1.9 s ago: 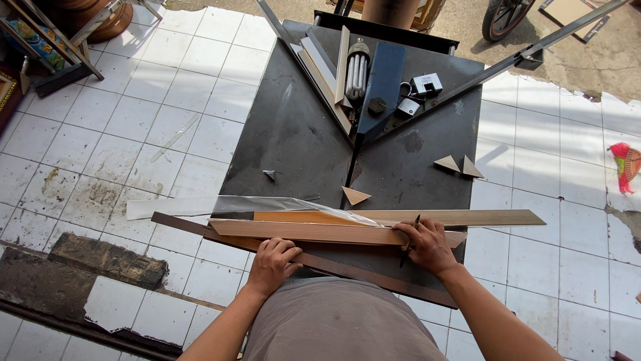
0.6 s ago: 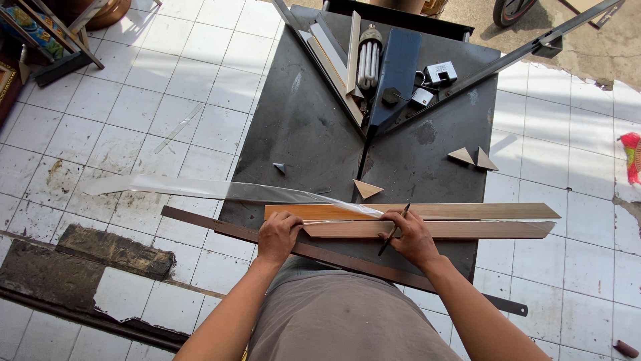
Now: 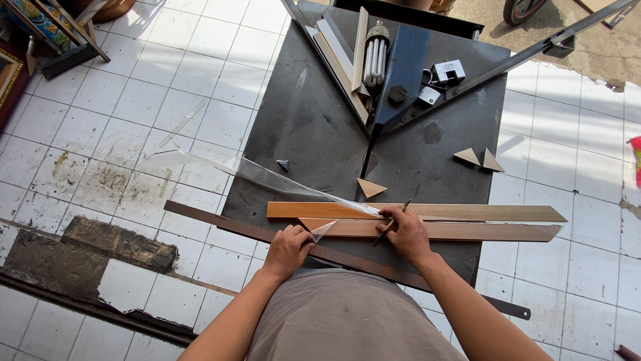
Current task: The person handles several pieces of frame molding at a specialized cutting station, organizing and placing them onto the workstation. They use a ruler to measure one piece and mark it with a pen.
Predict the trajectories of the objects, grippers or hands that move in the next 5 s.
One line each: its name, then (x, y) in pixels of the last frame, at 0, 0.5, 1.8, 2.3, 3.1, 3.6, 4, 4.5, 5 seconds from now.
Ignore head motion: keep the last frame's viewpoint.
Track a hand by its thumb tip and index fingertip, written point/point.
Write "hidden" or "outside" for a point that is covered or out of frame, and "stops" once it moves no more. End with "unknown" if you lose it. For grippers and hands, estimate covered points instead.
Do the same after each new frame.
pinkish-brown molding strip with two mitered ends: (431, 232) (431, 230) (400, 196) (403, 201) (409, 197) (404, 226) (403, 229) (369, 230) (492, 73)
tan-orange molding strip with peeling film: (418, 212) (418, 212) (421, 182) (422, 182) (429, 178) (415, 200) (399, 200) stops
dark pen: (392, 224) (387, 232) (358, 188) (359, 192) (361, 192) (372, 227) (397, 219) (406, 214) (406, 214)
left hand: (312, 245)/(311, 242) (310, 244)/(311, 240) (245, 138)/(276, 131) (240, 140)/(265, 138) (273, 138)/(263, 142) (272, 200)/(264, 200) (292, 191)/(278, 183) (352, 235)/(359, 220) (339, 133)/(336, 108)
right hand: (378, 226)/(381, 214) (375, 239)/(373, 221) (341, 197)/(338, 166) (341, 181)/(342, 180) (342, 187)/(337, 187) (373, 230)/(352, 214) (398, 224)/(401, 218) (403, 234)/(413, 212) (455, 162)/(441, 170)

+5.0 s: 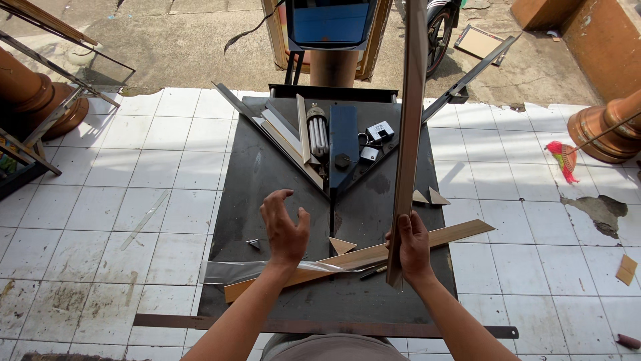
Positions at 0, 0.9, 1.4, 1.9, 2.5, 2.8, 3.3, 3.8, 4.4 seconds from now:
pinkish-brown molding strip with two mitered ends: (409, 140) (390, 184) (386, 181) (387, 164) (391, 158) (390, 157) (391, 158) (391, 157) (392, 131)
left hand: (300, 212)/(292, 191) (331, 245)/(331, 239) (325, 250)/(321, 243) (291, 216)/(289, 206) (298, 219)/(290, 197) (299, 219)/(290, 198) (299, 220)/(290, 198) (299, 220)/(290, 198) (301, 191)/(293, 173)
right hand: (403, 215)/(395, 224) (390, 201)/(388, 201) (369, 195)/(383, 185) (371, 182)/(384, 168) (375, 173)/(395, 162) (360, 188)/(374, 174) (361, 192)/(375, 175) (362, 192)/(373, 176) (360, 165)/(371, 151)

